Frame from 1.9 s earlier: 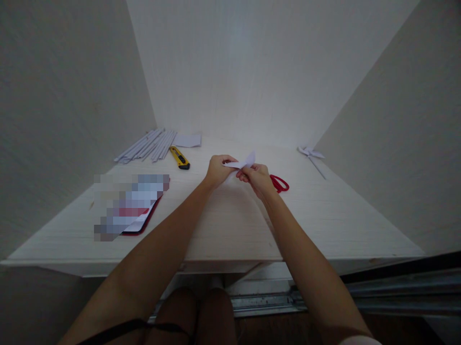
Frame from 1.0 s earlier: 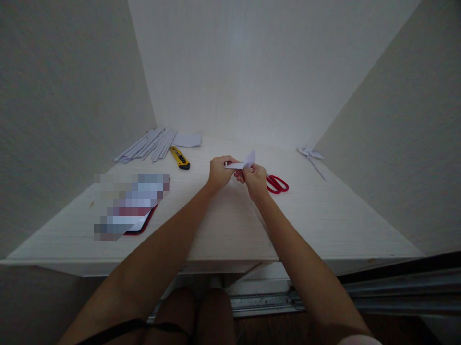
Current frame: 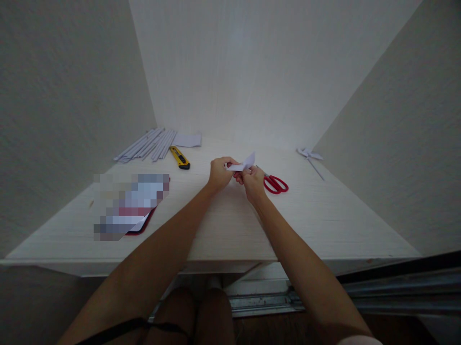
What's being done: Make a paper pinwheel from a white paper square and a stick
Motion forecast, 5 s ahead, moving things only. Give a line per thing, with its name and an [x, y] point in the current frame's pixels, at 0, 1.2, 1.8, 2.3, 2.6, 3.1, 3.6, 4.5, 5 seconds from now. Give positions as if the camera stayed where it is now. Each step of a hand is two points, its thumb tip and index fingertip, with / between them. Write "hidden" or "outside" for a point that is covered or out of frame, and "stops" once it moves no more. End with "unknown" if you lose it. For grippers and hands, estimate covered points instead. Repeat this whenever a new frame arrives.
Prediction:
folded white paper pinwheel head: [243, 166] [242, 166] [243, 166] [242, 165] [242, 167] [241, 163] [235, 164] [236, 164] [230, 178]
left hand: [238, 168]/[240, 167] [237, 169]/[239, 168] [237, 170]/[240, 168] [236, 169]/[239, 167] [236, 169]/[239, 167] [237, 167]/[238, 165] [238, 163]/[234, 162] [239, 166]/[236, 163] [236, 179]/[232, 172]
right hand: [240, 173]/[239, 171] [238, 171]/[239, 173] [238, 172]/[240, 173] [240, 172]/[240, 167] [239, 173]/[240, 168] [238, 168]/[241, 164] [239, 163]/[241, 165] [243, 167]/[238, 168] [240, 174]/[232, 176]

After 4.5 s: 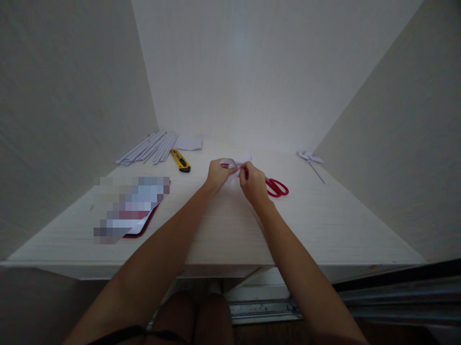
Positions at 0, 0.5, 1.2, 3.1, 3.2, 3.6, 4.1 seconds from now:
folded white paper pinwheel head: [236, 167] [230, 181] [232, 182] stops
left hand: [239, 169]/[236, 166] [236, 182]/[232, 175] [234, 185]/[233, 177] unknown
right hand: [243, 170]/[238, 171] [240, 177]/[232, 179] [239, 177]/[235, 180] [239, 179]/[238, 181] stops

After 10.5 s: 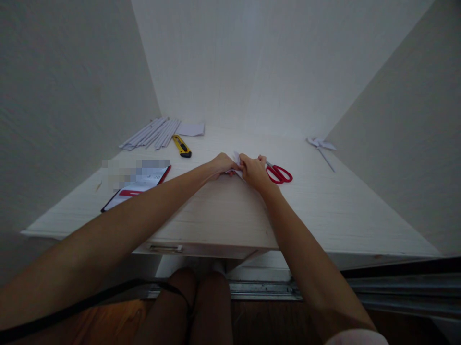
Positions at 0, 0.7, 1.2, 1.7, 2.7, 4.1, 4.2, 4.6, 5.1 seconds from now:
folded white paper pinwheel head: [237, 167] [237, 166] [239, 163] [239, 161] [247, 167] [243, 164] [243, 165] [241, 168] [237, 164]
left hand: [242, 171]/[241, 167] [238, 168]/[231, 170] [239, 165]/[230, 168] [240, 160]/[239, 163] [231, 164]/[246, 163] [242, 161]/[242, 162] [243, 164]/[243, 164] [241, 171]/[241, 174] [238, 168]/[237, 171]
right hand: [243, 166]/[239, 166] [244, 163]/[243, 166] [245, 161]/[244, 162] [247, 158]/[246, 160] [258, 145]/[261, 154] [266, 140]/[261, 145] [269, 140]/[264, 145] [260, 147]/[260, 147] [246, 162]/[247, 163]

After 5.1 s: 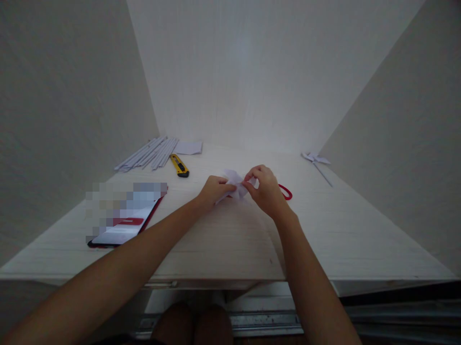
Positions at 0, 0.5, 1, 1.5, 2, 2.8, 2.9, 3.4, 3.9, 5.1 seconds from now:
folded white paper pinwheel head: [236, 184] [236, 181] [236, 179] [238, 181] [241, 186] [239, 194] [239, 194] [238, 194] [239, 190] [238, 185]
right hand: [244, 182]/[246, 183] [243, 183]/[245, 184] [237, 184]/[241, 186] [236, 190]/[242, 191] [238, 195]/[243, 189] [237, 199]/[245, 193] [237, 199]/[244, 194] [236, 198]/[242, 193] [241, 185]/[246, 184] [244, 182]/[242, 181]

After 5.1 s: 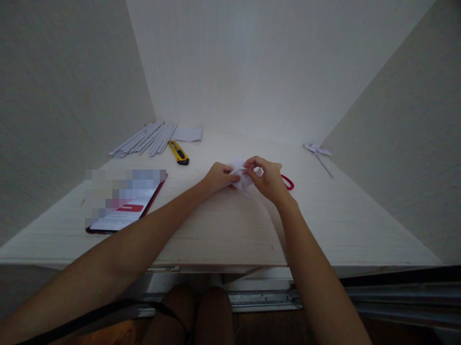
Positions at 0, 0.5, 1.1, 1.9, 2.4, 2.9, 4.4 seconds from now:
folded white paper pinwheel head: [240, 173] [242, 174] [235, 164] [237, 163] [241, 165] [237, 162] [240, 164]
left hand: [241, 178]/[238, 182] [242, 177]/[242, 178] [236, 167]/[235, 170] [235, 163]/[232, 171] [236, 166]/[235, 172] [233, 163]/[232, 169] [236, 165]/[236, 167]
right hand: [246, 171]/[244, 170] [253, 159]/[249, 154] [247, 161]/[248, 164] [250, 159]/[248, 162] [267, 149]/[263, 152] [240, 167]/[239, 177] [241, 169]/[242, 180]

